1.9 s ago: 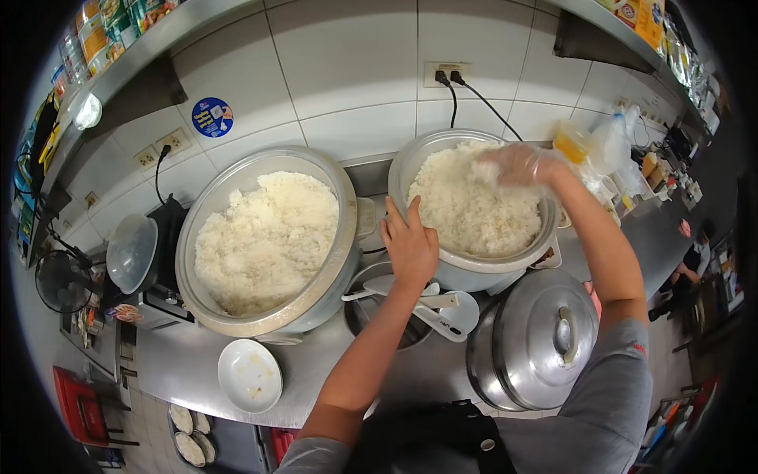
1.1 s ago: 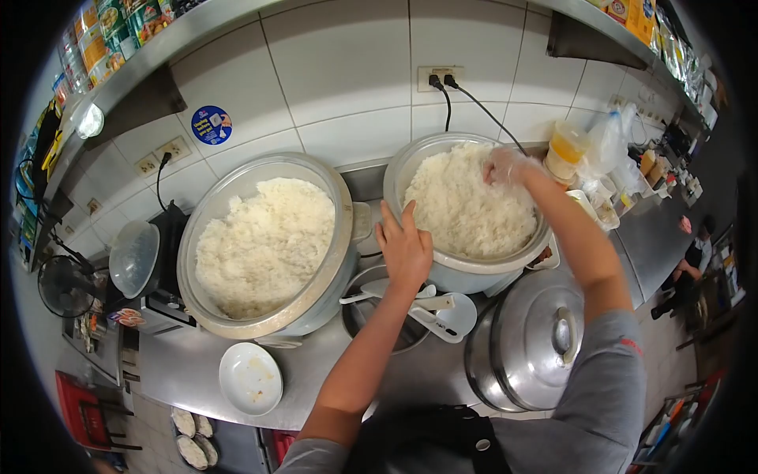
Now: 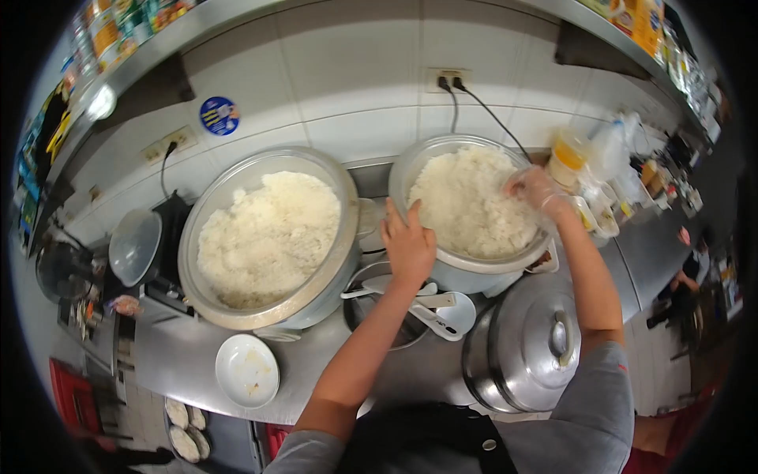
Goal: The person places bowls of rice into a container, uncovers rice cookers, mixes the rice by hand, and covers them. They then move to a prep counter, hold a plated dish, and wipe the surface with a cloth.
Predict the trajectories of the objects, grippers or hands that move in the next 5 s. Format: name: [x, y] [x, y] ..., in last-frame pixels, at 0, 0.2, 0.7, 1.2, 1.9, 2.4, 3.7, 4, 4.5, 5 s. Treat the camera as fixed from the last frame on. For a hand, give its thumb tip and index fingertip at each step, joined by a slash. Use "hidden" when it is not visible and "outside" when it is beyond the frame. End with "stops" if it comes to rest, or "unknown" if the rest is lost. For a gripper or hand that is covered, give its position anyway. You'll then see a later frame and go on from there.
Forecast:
handful of white rice: hidden hidden hidden hidden hidden [250, 280] [245, 261] [240, 235] [419, 171] hidden
left hand: [425, 228]/[415, 201] [415, 236]/[403, 210] [184, 253]/[176, 246] [184, 258]/[176, 242] [192, 258]/[177, 242] [187, 262]/[177, 242] stops
right hand: [516, 195]/[513, 193] [484, 174]/[488, 174] [254, 236]/[250, 215] [194, 243]/[207, 226] [217, 265]/[216, 252] [253, 293]/[242, 269] [219, 250]/[231, 247] [226, 207]/[227, 215] [406, 147]/[410, 152] [429, 180]/[423, 166]

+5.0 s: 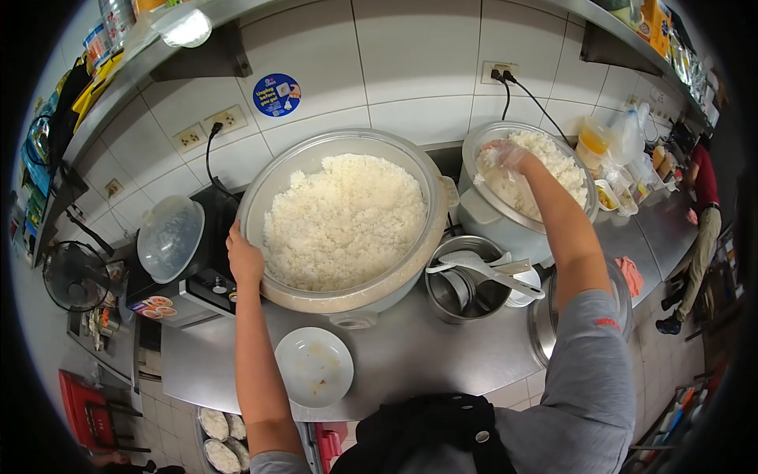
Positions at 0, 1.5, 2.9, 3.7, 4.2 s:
handful of white rice: hidden hidden [365, 237] [512, 165] hidden
right hand: [492, 161]/[484, 149] [398, 265]/[352, 263] [347, 248]/[350, 243] [494, 147]/[499, 151] [514, 185]/[517, 177]

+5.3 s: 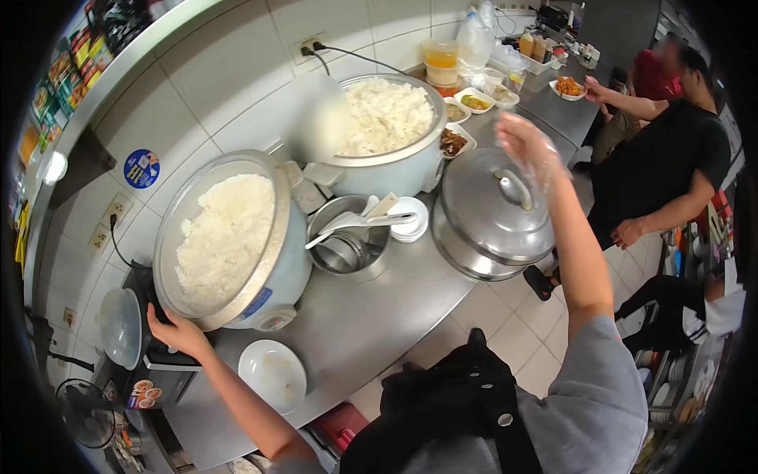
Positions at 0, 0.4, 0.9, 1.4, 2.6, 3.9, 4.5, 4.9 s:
left hand: [169, 313]/[152, 307] [417, 303]/[404, 289] [462, 288]/[456, 273] [460, 258]/[454, 259] [455, 305]/[434, 306] [459, 310]/[429, 303] [426, 320]/[415, 313] [175, 325]/[162, 319]
right hand: [508, 123]/[502, 116] [570, 163]/[562, 163] [518, 197]/[518, 193] [513, 193]/[519, 191] [514, 192]/[519, 187] [518, 174]/[521, 175] [409, 150]/[399, 145] [241, 233]/[228, 225]

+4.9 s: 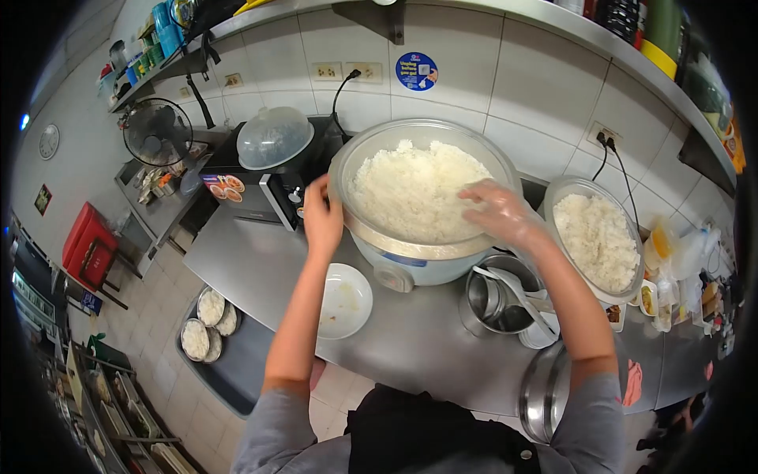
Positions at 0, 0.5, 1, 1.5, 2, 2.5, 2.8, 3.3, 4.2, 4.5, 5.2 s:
handful of white rice: hidden hidden hidden hidden hidden hidden [395, 206] [418, 228] [573, 228] hidden hidden
left hand: [335, 198]/[330, 181] [339, 174]/[332, 153] [339, 174]/[329, 153] [339, 173]/[329, 155] stops
right hand: [469, 215]/[465, 198] [375, 202]/[377, 174] [374, 205]/[382, 183] [394, 220]/[392, 206] [372, 170]/[375, 164] [369, 193]/[382, 183] [388, 214]/[393, 200] [414, 238]/[416, 226] [572, 221]/[571, 213] [572, 211]/[571, 197] [503, 192]/[498, 173]

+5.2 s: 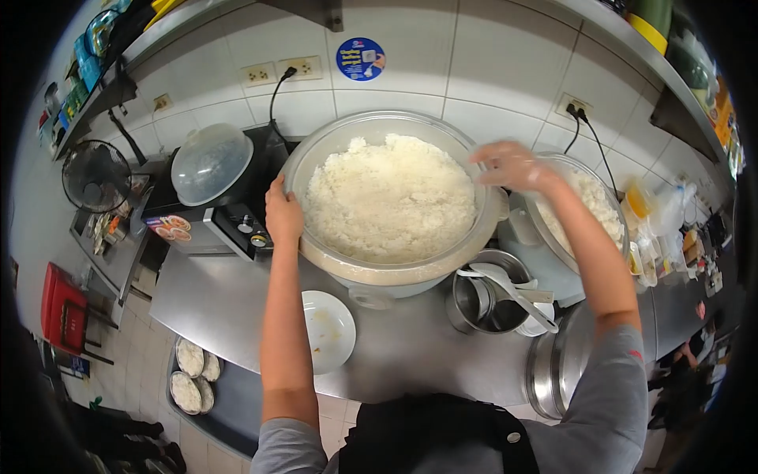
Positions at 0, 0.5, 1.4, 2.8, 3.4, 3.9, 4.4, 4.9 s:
handful of white rice: hidden hidden hidden [533, 151] [555, 183] hidden hidden hidden
right hand: [482, 188]/[473, 167] [373, 171]/[373, 151] [394, 215]/[403, 193] [542, 137]/[528, 138] [551, 175]/[556, 169] [544, 226]/[546, 216] [574, 246]/[561, 225] [418, 163]/[415, 149]

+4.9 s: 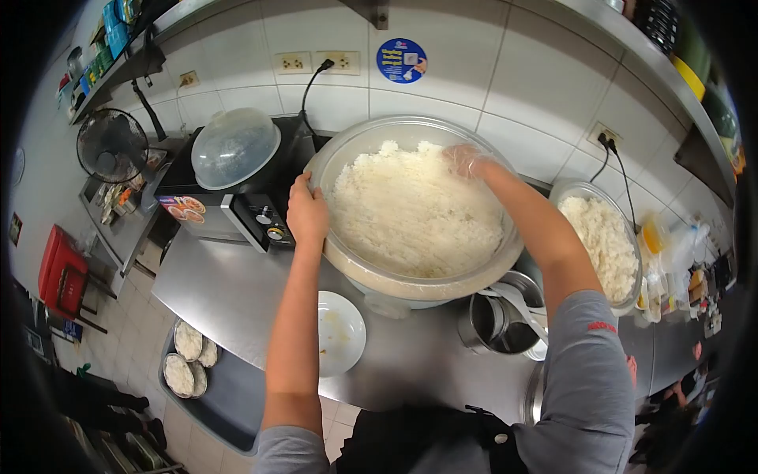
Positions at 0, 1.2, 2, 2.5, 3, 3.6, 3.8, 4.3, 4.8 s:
handful of white rice: hidden hidden [457, 244] [471, 249] [454, 250] [470, 223] [485, 221] [585, 235] hidden
right hand: [449, 174]/[446, 160] [449, 243]/[449, 215] [478, 262]/[451, 232] [455, 267]/[462, 226] [445, 265]/[435, 241] [463, 201]/[452, 202] [476, 218]/[464, 199] [579, 214]/[594, 212] [572, 217]/[574, 218]

